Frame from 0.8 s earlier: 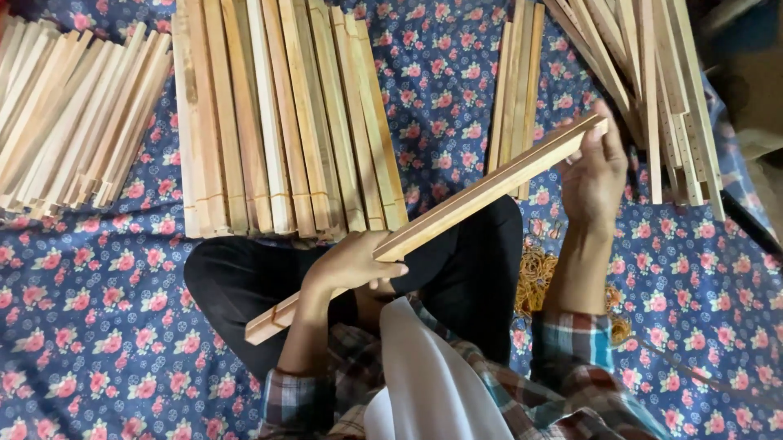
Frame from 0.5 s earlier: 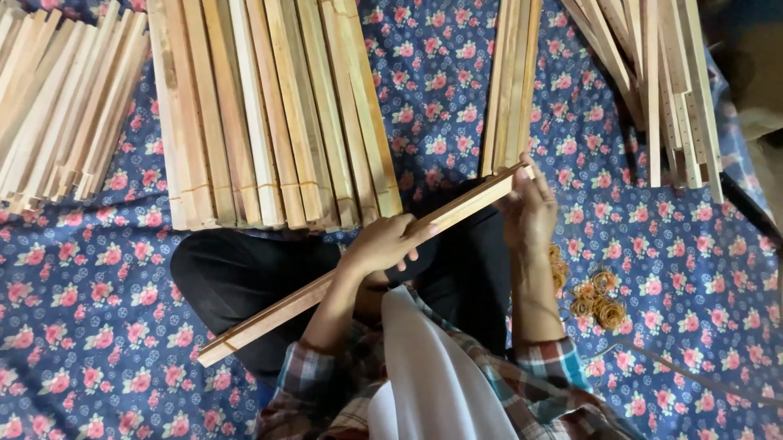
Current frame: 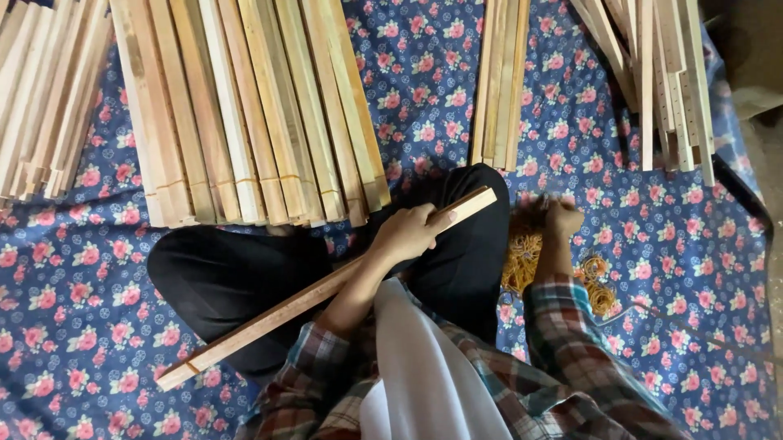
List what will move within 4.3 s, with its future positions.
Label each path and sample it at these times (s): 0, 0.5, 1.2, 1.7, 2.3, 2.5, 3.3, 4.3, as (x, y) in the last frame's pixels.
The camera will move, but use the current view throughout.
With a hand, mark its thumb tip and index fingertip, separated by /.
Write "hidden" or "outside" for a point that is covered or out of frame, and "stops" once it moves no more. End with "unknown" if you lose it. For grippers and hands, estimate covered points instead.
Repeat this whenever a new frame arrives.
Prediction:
bundle of long wooden sticks: (327, 288) (332, 289) (339, 279) (337, 283) (329, 292) (318, 295) (357, 294) (330, 117)
orange rubber band: hidden hidden hidden hidden (467, 200) (442, 220) (471, 200) hidden
left hand: (449, 215)/(434, 224) (453, 231)/(442, 231) (449, 216)/(444, 206) (445, 219)/(440, 208) (430, 224)/(427, 224) (414, 203)/(412, 209) (435, 218)/(436, 230) (440, 215)/(434, 181)
right hand: (552, 197)/(554, 197) (519, 195)/(526, 192) (453, 215)/(464, 204) (505, 196)/(505, 191) (461, 218)/(458, 211) (471, 258)/(463, 274) (522, 208)/(494, 178) (432, 249)/(425, 259)

